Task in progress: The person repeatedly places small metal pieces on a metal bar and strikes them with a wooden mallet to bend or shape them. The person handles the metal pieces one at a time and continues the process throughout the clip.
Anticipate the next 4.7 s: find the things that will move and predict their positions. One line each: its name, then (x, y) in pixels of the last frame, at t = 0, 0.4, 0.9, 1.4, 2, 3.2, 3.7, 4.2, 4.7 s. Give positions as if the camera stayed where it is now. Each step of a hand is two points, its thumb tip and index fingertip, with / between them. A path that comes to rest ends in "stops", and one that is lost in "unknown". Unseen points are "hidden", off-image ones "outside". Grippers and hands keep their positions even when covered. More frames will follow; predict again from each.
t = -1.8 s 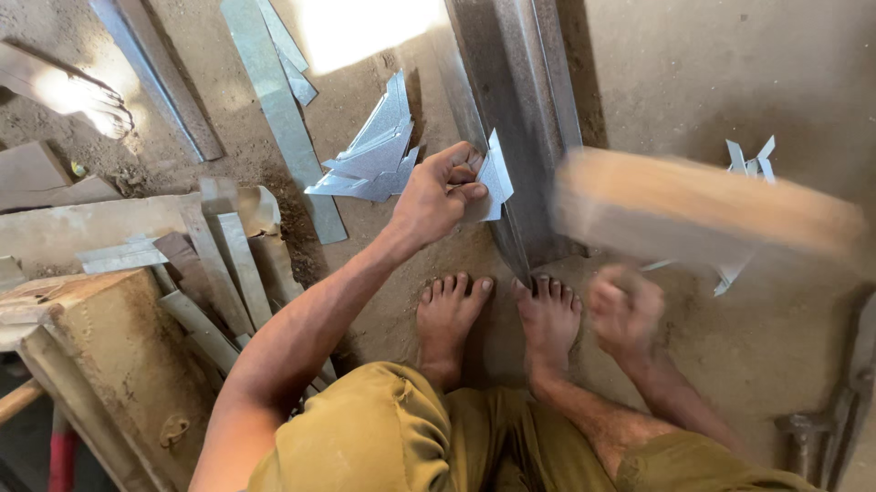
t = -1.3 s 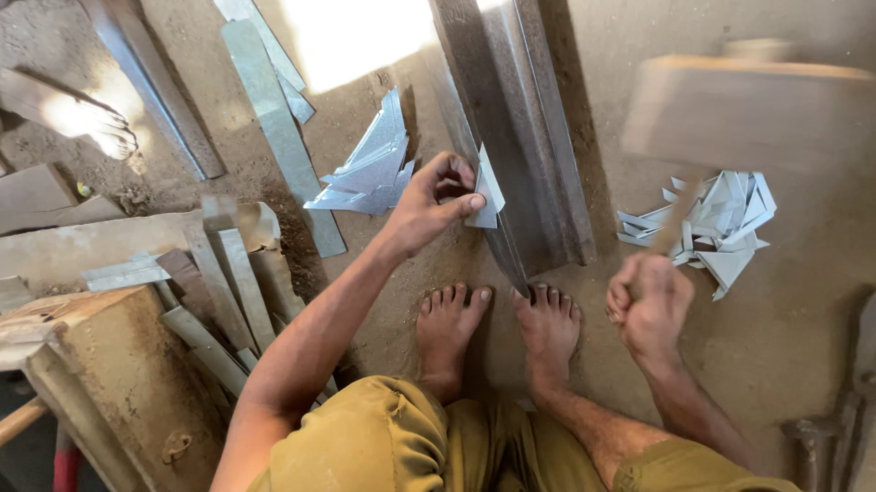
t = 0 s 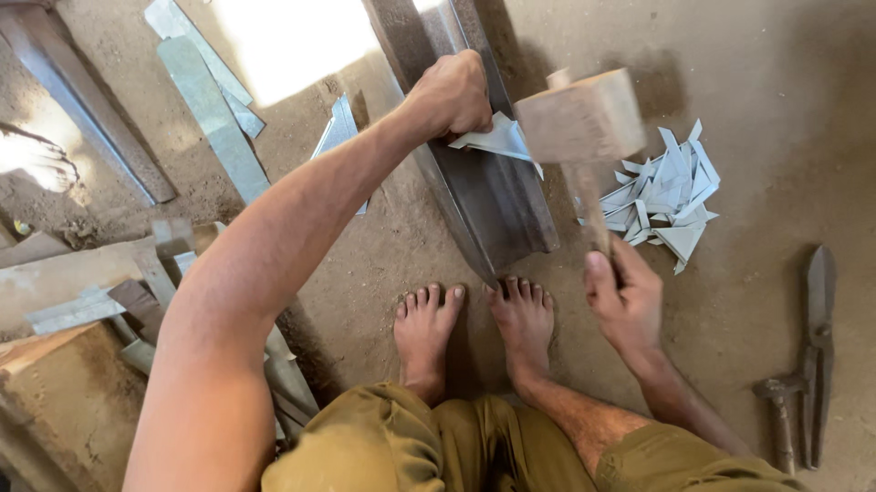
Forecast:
wooden mallet: (580, 126) (651, 132) (581, 160) (573, 176) (631, 172) (624, 116) (734, 189) (806, 299) (574, 128)
triangular sheet metal piece: (502, 139) (501, 142) (503, 143) (506, 304) (437, 176) (437, 175) (440, 176) stops
left hand: (483, 126)/(467, 116) (483, 124)/(470, 115) (475, 123)/(480, 125) (498, 298)/(497, 276) (418, 176)/(417, 170) (421, 173)/(418, 172) (423, 170)/(421, 167) (448, 175)/(417, 143) (454, 183)/(417, 159)
right hand: (595, 258)/(588, 242) (606, 263)/(601, 245) (594, 263)/(606, 239) (536, 304)/(524, 301) (604, 271)/(607, 270) (589, 246)/(585, 267) (617, 268)/(588, 270) (724, 300)/(655, 289) (577, 244)/(563, 272)

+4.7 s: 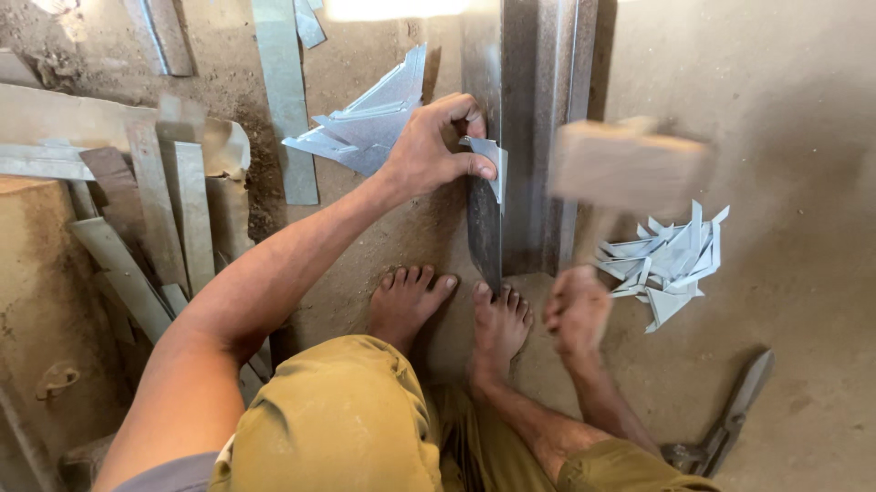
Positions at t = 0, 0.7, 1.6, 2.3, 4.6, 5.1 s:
wooden mallet: (627, 171) (713, 173) (635, 198) (610, 274) stops
triangular sheet metal piece: (491, 163) (581, 161) (559, 175) hidden hidden hidden
left hand: (496, 178)/(469, 139) (538, 206)/(557, 180) (516, 214)/(536, 185) (493, 304)/(512, 283) outside outside
right hand: (579, 276)/(553, 296) (640, 282)/(649, 255) (602, 293)/(630, 272) (483, 302)/(490, 290) unknown

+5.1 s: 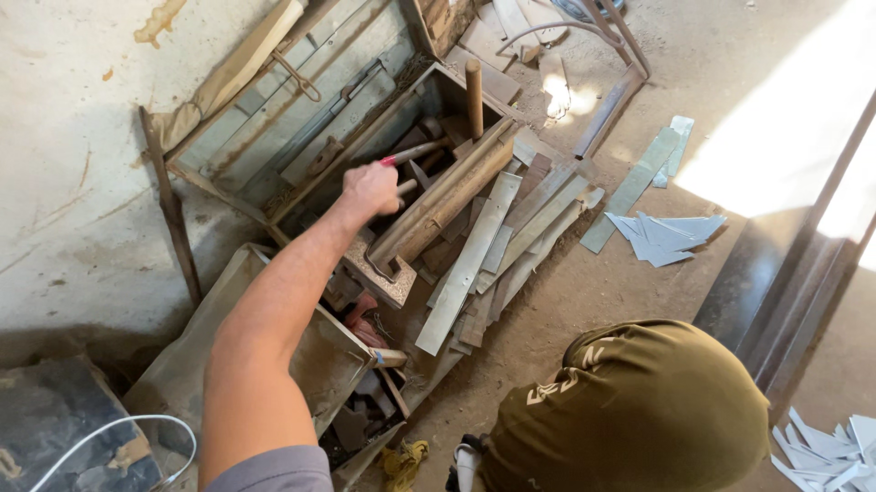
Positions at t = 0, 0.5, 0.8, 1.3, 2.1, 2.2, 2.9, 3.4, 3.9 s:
wooden mallet: outside outside outside outside outside outside outside (867, 422) (835, 484)
small iron hammer with wooden handle: hidden hidden hidden (540, 101) outside outside stops
left hand: (405, 194)/(393, 178) (406, 187)/(401, 156) (403, 190)/(389, 194) (528, 158)/(520, 141) (590, 291)/(607, 270) (584, 284)/(602, 262) (636, 274)/(652, 257) (615, 269)/(631, 255) (670, 267)/(673, 251)

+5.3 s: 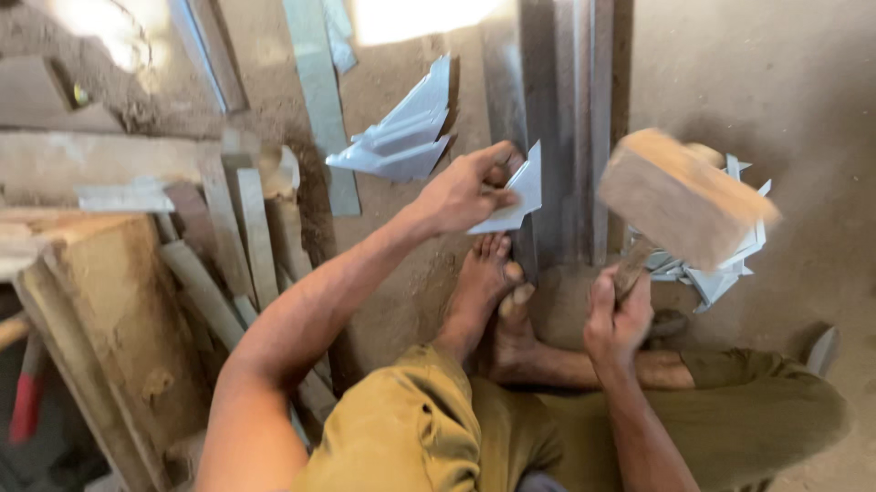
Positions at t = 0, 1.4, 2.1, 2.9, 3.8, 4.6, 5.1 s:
wooden mallet: (684, 202) (601, 191) (607, 209) (689, 170) (691, 162) (638, 188) (719, 237)
triangular sheet metal piece: (517, 195) (511, 200) (516, 183) (516, 183) (583, 156) (573, 157) (592, 170)
left hand: (518, 197)/(519, 171) (512, 192)/(515, 172) (509, 194)/(506, 181) (519, 186)/(500, 179) (578, 141)/(560, 120) (581, 144)/(565, 110) (574, 138)/(573, 131)
right hand: (604, 272)/(603, 269) (603, 292)/(612, 307) (609, 300)/(597, 295) (621, 274)/(592, 287) (653, 285)/(655, 259) (628, 302)/(635, 284) (652, 332)/(652, 312)

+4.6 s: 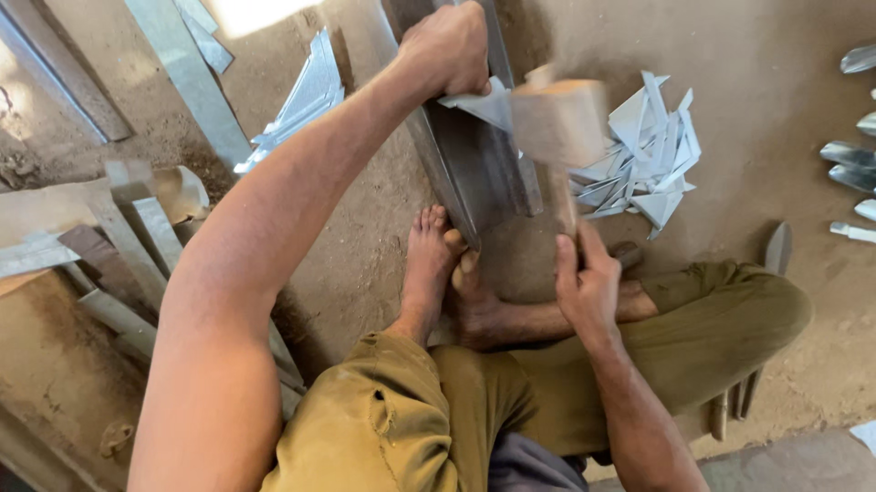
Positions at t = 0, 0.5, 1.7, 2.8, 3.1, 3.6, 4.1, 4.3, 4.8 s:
wooden mallet: (554, 123) (644, 154) (578, 181) (610, 103) (494, 116) (778, 111) (840, 130) (819, 277) (706, 51)
triangular sheet metal piece: (486, 105) (506, 115) (431, 131) (424, 124) (416, 124) (428, 124) stops
left hand: (489, 90)/(465, 57) (479, 85)/(477, 78) (406, 127)/(406, 120) (403, 121)/(404, 118) (402, 121)/(404, 117) (404, 118)/(409, 114) (414, 121)/(392, 86) (433, 129)/(400, 98) (434, 128)/(401, 98)
right hand: (572, 242)/(576, 222) (601, 266)/(599, 246) (579, 255)/(607, 227) (583, 232)/(574, 236) (541, 219)/(545, 220) (617, 223)/(581, 227) (753, 252)/(669, 247) (642, 267)/(599, 251) (577, 187)/(548, 214)

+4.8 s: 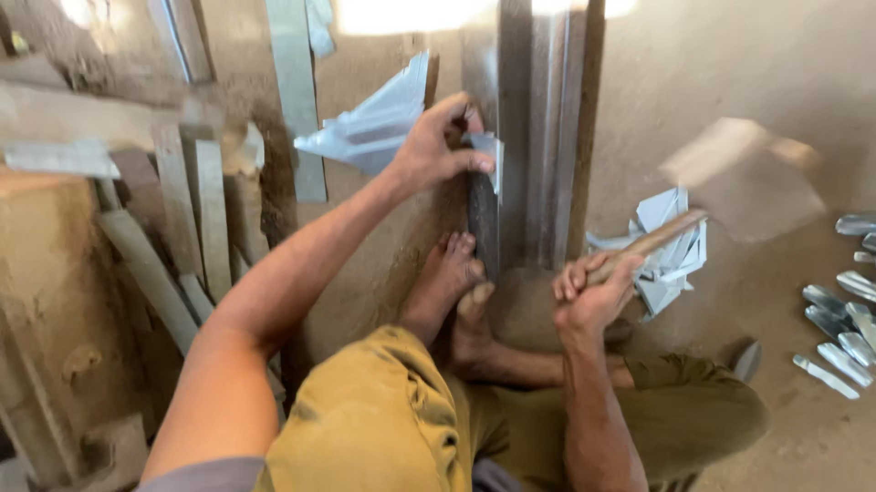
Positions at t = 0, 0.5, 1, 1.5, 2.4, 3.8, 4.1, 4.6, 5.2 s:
wooden mallet: (742, 180) (657, 183) (637, 204) (597, 207) (641, 268) (672, 236) (584, 184) (655, 269) (720, 297)
triangular sheet metal piece: (489, 157) (523, 175) (555, 192) (551, 184) hidden hidden hidden hidden hidden
left hand: (495, 168)/(473, 133) (538, 196)/(558, 180) (524, 221)/(531, 208) (522, 221)/(535, 201) (473, 193)/(486, 169) (485, 193)/(487, 180) (483, 191)/(492, 166) (484, 192)/(488, 175) (483, 190)/(485, 178)
right hand: (600, 258)/(566, 274) (612, 267)/(599, 271) (596, 288)/(608, 268) (588, 291)/(609, 274) (587, 329)/(595, 308) (585, 320)/(585, 302) (563, 276)/(572, 274) (571, 301)/(572, 300) (613, 342)/(595, 329)

